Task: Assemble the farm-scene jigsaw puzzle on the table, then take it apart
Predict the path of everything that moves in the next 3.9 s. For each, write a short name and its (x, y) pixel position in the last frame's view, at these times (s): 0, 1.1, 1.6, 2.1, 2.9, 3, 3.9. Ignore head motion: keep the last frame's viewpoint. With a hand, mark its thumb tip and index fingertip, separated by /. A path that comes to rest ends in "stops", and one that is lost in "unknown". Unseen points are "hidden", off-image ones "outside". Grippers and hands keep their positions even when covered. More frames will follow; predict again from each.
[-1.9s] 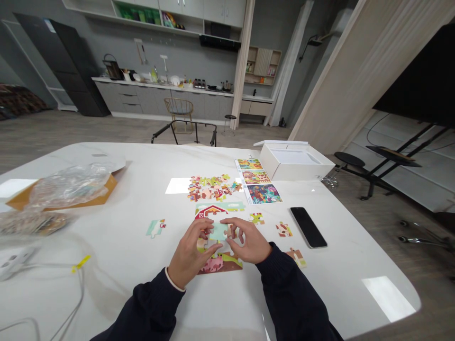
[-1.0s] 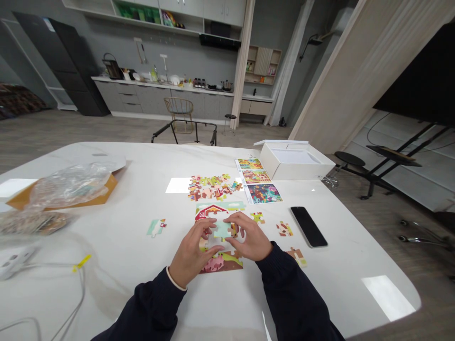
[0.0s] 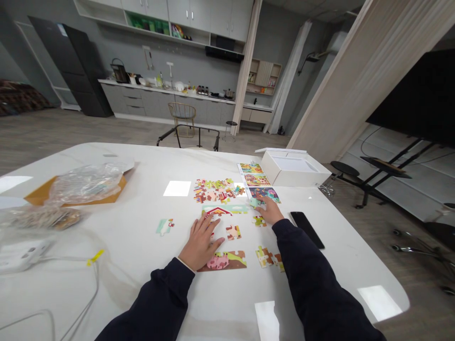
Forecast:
mint puzzle piece with red patch: (165, 226) (165, 226) (165, 226) (165, 226) (172, 227) (176, 228) (226, 236)
left hand: (220, 238)/(220, 221) (218, 236)/(220, 223) (218, 236)/(220, 224) (219, 237)/(221, 225) (170, 232)/(167, 223) (173, 234)/(171, 223) (219, 243)/(227, 230)
right hand: (257, 208)/(255, 200) (257, 212)/(251, 204) (252, 212)/(248, 205) (251, 210)/(246, 204) (227, 235)/(223, 236) (226, 236)/(222, 236) (232, 244)/(226, 230)

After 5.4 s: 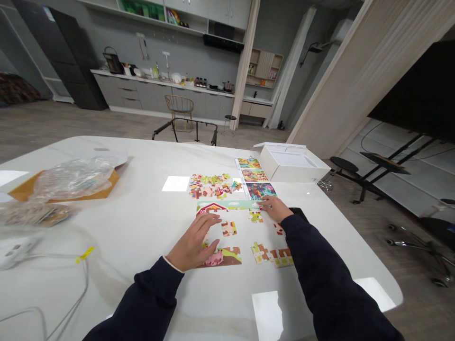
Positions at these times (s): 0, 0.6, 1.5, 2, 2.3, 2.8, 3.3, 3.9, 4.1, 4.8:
lime green tree puzzle piece: (256, 217) (256, 216) (264, 213) stops
right hand: (262, 207)/(257, 204) (258, 218)/(257, 210) (268, 217)/(263, 210) (267, 216)/(261, 212) (267, 217)/(261, 210) (289, 225)/(288, 217) (286, 232)/(287, 224) (278, 234)/(280, 225) (280, 235)/(279, 226) (276, 232)/(276, 224)

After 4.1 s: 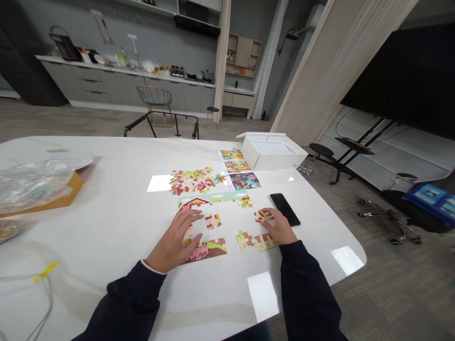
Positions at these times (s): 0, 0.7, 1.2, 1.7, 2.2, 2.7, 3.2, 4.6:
red and cream puzzle piece: (262, 217) (257, 215) (249, 211) stops
brown, pink and green puzzle piece: (213, 221) (213, 221) (213, 221) (213, 221) (213, 221) (213, 221) (235, 215) (253, 223)
right hand: (263, 221)/(262, 212) (260, 218)/(259, 211) (253, 214)/(248, 209) (253, 215)/(247, 209) (253, 211)/(250, 203) (218, 228)/(212, 217) (241, 221)/(237, 213) (259, 226)/(253, 221)

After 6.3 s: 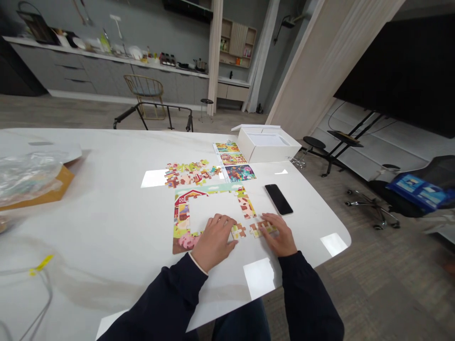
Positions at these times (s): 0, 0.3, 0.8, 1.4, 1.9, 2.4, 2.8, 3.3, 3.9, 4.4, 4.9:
left hand: (234, 240)/(237, 228) (237, 239)/(238, 228) (235, 239)/(236, 228) (212, 241)/(212, 223) (210, 248)/(214, 232) (213, 251)/(217, 233) stops
right hand: (264, 227)/(263, 218) (258, 229)/(259, 220) (258, 230)/(259, 221) (258, 230)/(260, 220) (243, 240)/(240, 228) (240, 242)/(237, 226) (233, 238)/(237, 223) (234, 240)/(240, 224) (235, 243)/(236, 220) (238, 242)/(237, 224) (231, 243)/(231, 225)

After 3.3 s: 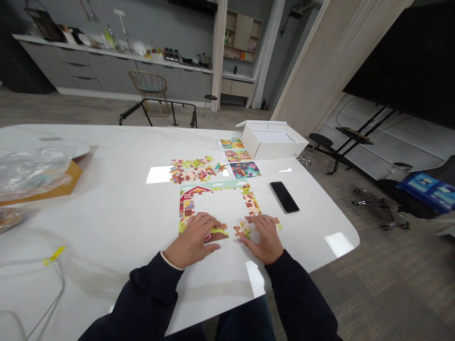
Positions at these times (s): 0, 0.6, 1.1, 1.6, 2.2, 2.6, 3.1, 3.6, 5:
small fence puzzle section: (242, 229) (241, 230) (240, 229) (236, 230) (229, 230) (229, 229) (229, 230) (234, 228) (227, 231)
left hand: (219, 245)/(222, 229) (218, 245)/(222, 229) (219, 245)/(222, 230) (218, 245)/(222, 231) (219, 245)/(224, 239) (219, 245)/(223, 241) (218, 246)/(223, 240) (222, 243)/(227, 232) (226, 240)/(224, 224)
right hand: (239, 236)/(245, 220) (239, 239)/(241, 216) (242, 238)/(241, 220) (236, 239)/(236, 221) (233, 239)/(229, 228) (234, 238)/(229, 228) (234, 238)/(229, 228) (235, 236)/(233, 221) (235, 226)/(237, 229)

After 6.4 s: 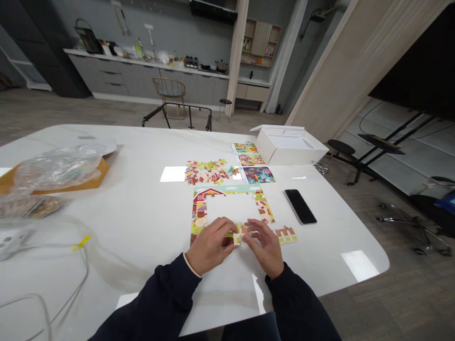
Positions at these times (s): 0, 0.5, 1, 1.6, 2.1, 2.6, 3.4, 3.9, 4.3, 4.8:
small fence puzzle section: (240, 234) (252, 240) (257, 238) (254, 238) (253, 237) (253, 237) (241, 223) (233, 213) stops
long fence puzzle strip: (285, 235) (282, 237) (282, 236) (281, 235) (280, 235) (281, 235) (273, 236) (266, 237) (267, 234) (266, 231)
left hand: (236, 244)/(238, 235) (247, 250)/(252, 248) (253, 248)/(258, 245) (250, 249)/(252, 241) (248, 247)/(251, 234) (247, 245)/(251, 236) (238, 230)/(238, 222) (245, 232)/(246, 224) (254, 239)/(259, 234) (256, 238)/(261, 233)
right hand: (246, 235)/(249, 222) (284, 237)/(283, 227) (277, 238)/(276, 230) (277, 238)/(275, 229) (277, 237)/(277, 227) (299, 233)/(296, 225) (279, 239)/(283, 226) (273, 243)/(276, 229) (272, 239)/(277, 226) (271, 236)/(272, 226)

